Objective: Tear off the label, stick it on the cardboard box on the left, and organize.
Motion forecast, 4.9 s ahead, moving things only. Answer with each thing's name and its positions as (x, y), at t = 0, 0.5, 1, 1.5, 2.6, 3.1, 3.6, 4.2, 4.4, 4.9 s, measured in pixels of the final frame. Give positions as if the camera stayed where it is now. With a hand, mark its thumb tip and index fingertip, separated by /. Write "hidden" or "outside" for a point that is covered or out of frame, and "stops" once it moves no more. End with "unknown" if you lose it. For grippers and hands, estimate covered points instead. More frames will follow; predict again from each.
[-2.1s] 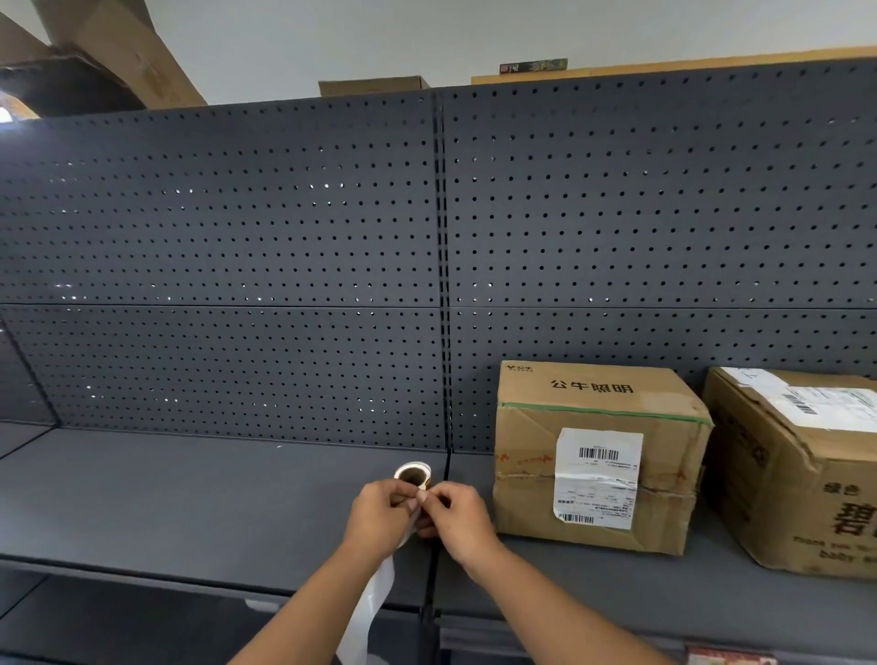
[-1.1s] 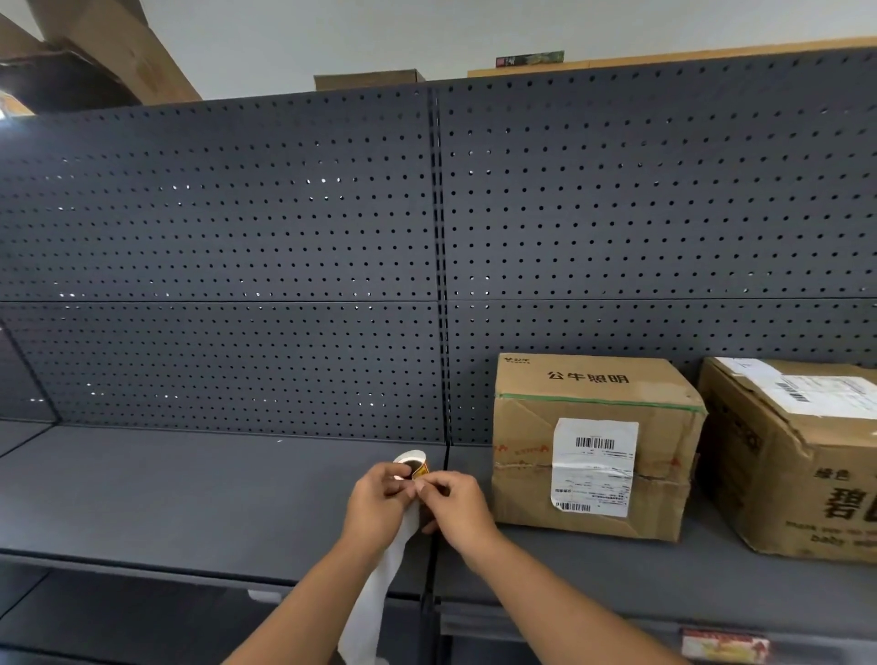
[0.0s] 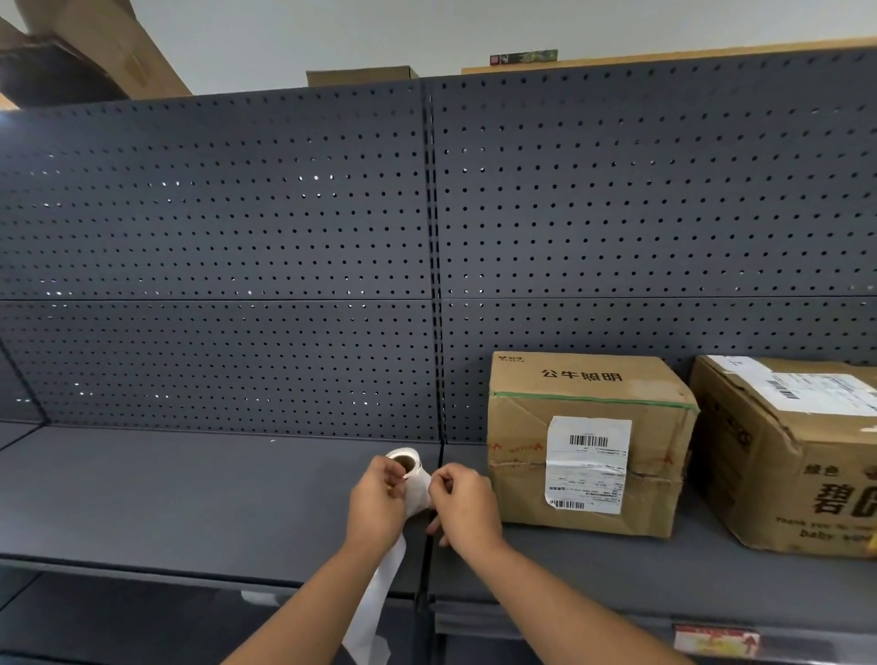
yellow and red sticker label: (429, 481) (442, 477) (454, 460) (448, 461) (644, 378) (655, 382) (654, 391) (653, 394) stops
left hand: (395, 488)/(403, 479) (381, 497)/(405, 483) (438, 470)/(445, 470) (437, 462)/(445, 473) (630, 367)/(619, 350) (641, 371)/(631, 365) (650, 380)/(634, 372) (648, 386)/(631, 378) stops
right hand: (441, 481)/(432, 496) (460, 474)/(452, 485) (468, 459)/(469, 469) (478, 472)/(476, 462) (656, 370)/(689, 368) (666, 373)/(683, 374) (667, 382)/(683, 383) (669, 391)/(685, 374) (666, 392)/(682, 372) (670, 393)/(686, 382)

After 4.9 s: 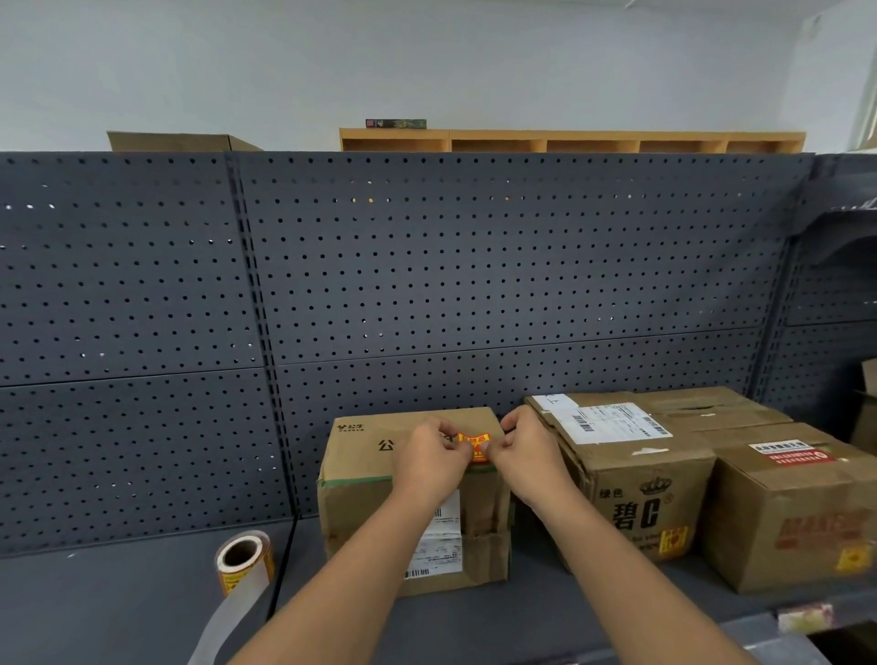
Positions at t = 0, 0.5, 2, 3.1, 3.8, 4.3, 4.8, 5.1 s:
right hand: (488, 440)/(500, 428) (487, 444)/(499, 424) (488, 441)/(501, 433) (498, 432)/(498, 456) (493, 430)/(496, 465) (482, 431)/(490, 454) (494, 436)/(492, 469) (489, 437)/(492, 468)

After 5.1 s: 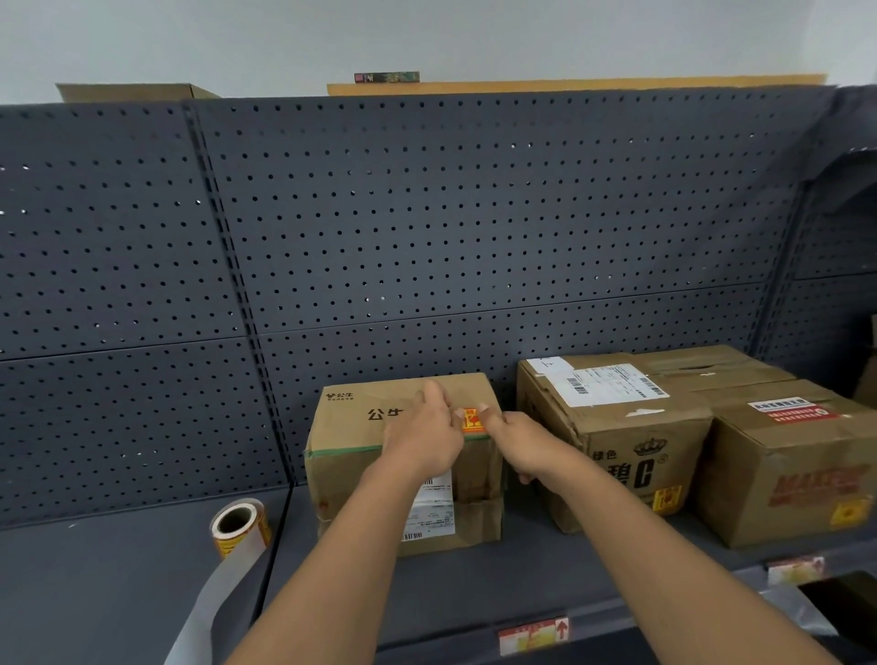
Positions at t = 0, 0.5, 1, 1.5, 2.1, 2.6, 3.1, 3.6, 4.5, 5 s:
cardboard box with green tape stripe: (404, 465) (404, 465) (404, 465) (404, 465) (407, 464) (415, 447) (428, 463) (407, 472) (420, 469) (434, 446)
left hand: (459, 403)/(446, 406) (462, 401)/(444, 411) (461, 389)/(439, 401) (411, 385)/(419, 379) (329, 400)/(323, 423) (302, 441)/(319, 450) (336, 499)/(347, 508) (289, 424)/(311, 412) (359, 384)/(350, 414) (346, 394)/(358, 416)
right hand: (479, 402)/(484, 433) (475, 397)/(485, 429) (483, 395)/(493, 430) (497, 388)/(499, 433) (476, 402)/(475, 409) (424, 359)/(444, 369) (320, 415)/(371, 398) (332, 429)/(353, 389) (465, 389)/(482, 389) (451, 350)/(471, 351)

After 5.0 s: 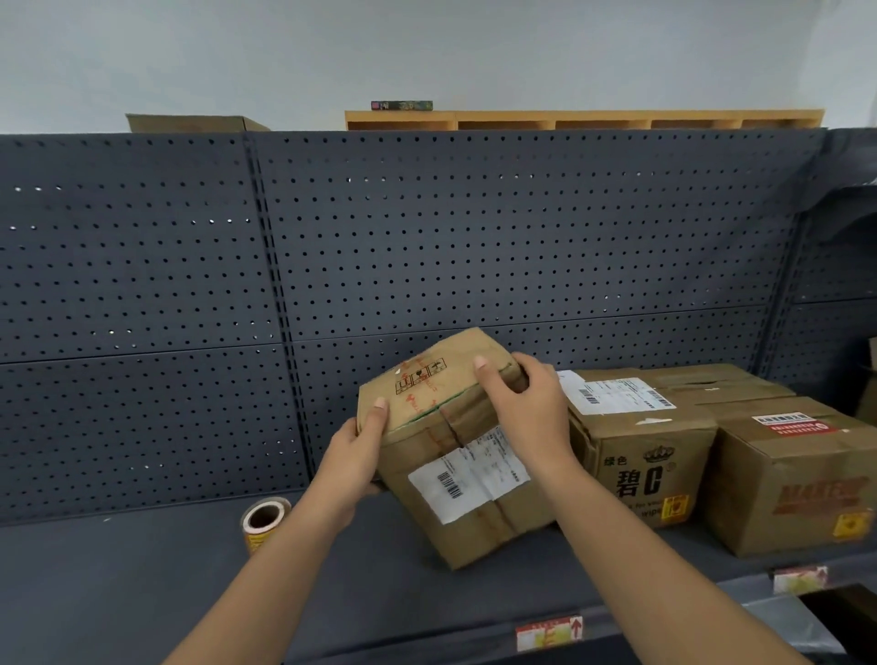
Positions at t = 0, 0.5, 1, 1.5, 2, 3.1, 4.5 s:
cardboard box with green tape stripe: (459, 447) (447, 457) (426, 474) stops
left hand: (381, 396)/(388, 418) (334, 480)/(349, 491) (297, 534)/(315, 511) (273, 554)/(281, 536) (257, 571)/(281, 537) (270, 561)/(281, 553) (265, 549)/(273, 546)
right hand: (479, 357)/(494, 360) (347, 421)/(393, 393) (314, 468)/(349, 435) (308, 453)/(343, 424) (276, 496)/(263, 490) (278, 546)/(275, 549) (274, 539)/(272, 543)

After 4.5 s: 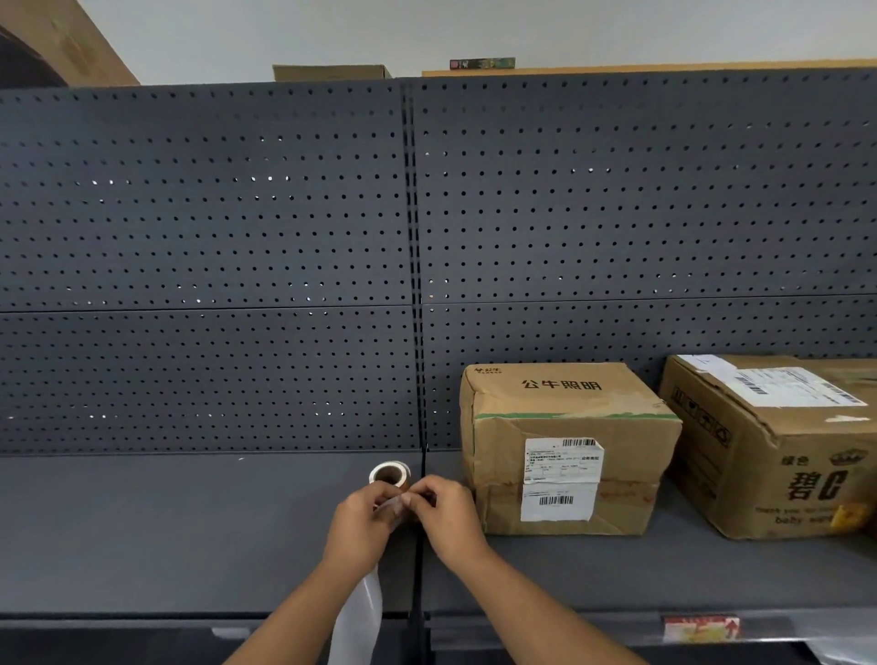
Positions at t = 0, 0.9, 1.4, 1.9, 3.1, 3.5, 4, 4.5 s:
yellow and red sticker label: hidden hidden (408, 497) (417, 476) (521, 454) (610, 421) (652, 381) (632, 403)
left hand: (399, 504)/(406, 502) (393, 496)/(398, 491) (365, 510)/(381, 494) (378, 506)/(393, 498) (494, 442)/(506, 454) (600, 409)/(592, 413) (640, 374)/(600, 333) (624, 393)/(595, 371)
right hand: (406, 496)/(403, 500) (408, 495)/(405, 498) (421, 492)/(418, 505) (430, 480)/(433, 491) (533, 444)/(531, 457) (626, 418)/(651, 364) (663, 375)/(684, 370) (643, 394)/(657, 391)

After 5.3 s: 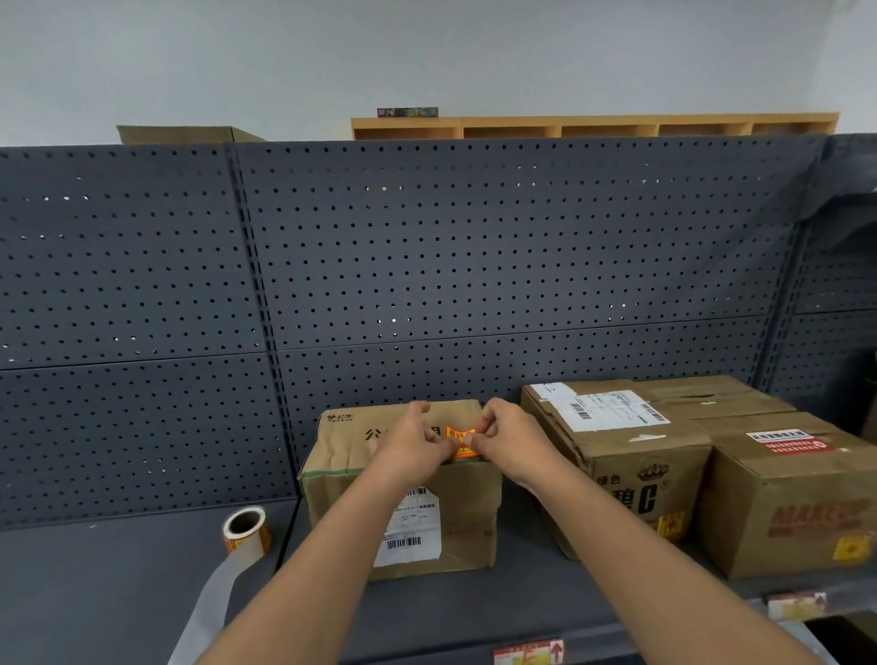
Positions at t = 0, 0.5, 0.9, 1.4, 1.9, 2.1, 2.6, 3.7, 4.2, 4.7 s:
left hand: (459, 435)/(428, 401) (457, 438)/(431, 401) (442, 435)/(435, 415) (444, 421)/(439, 420) (447, 428)/(444, 419) (439, 435)/(443, 414) (447, 438)/(448, 425) (441, 421)/(446, 418) (444, 435)/(454, 420) (455, 431)/(453, 423)

